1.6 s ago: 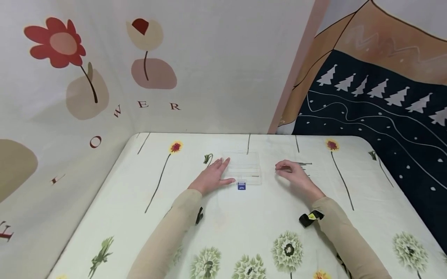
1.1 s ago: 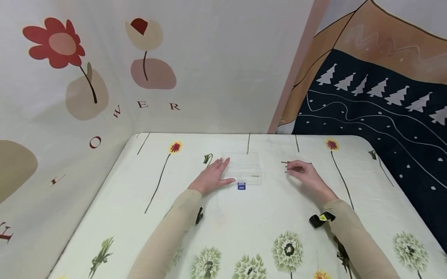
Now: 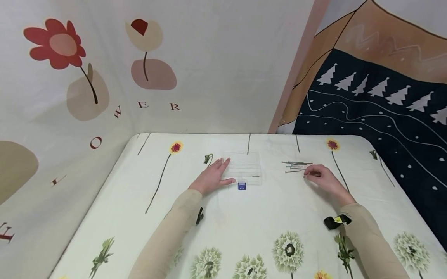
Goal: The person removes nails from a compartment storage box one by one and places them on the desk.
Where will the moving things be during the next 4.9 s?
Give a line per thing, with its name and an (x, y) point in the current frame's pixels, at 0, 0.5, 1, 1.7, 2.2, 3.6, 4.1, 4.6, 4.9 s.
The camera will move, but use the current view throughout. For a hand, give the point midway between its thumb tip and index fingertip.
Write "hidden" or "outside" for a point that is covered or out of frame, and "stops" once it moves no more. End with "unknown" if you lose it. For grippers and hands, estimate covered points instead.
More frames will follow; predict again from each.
right hand: (300, 175) (305, 177) (308, 175) (295, 172) (275, 169) (248, 181) stops

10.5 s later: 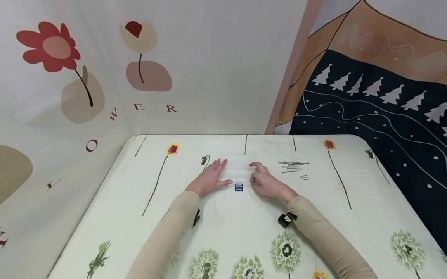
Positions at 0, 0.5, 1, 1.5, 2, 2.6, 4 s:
short dark metal nail: (251, 181) (253, 178) (255, 181) (254, 182) (254, 182) (257, 181) (299, 175)
right hand: (247, 186) (249, 182) (251, 185) (250, 186) (249, 185) (251, 183) (292, 177)

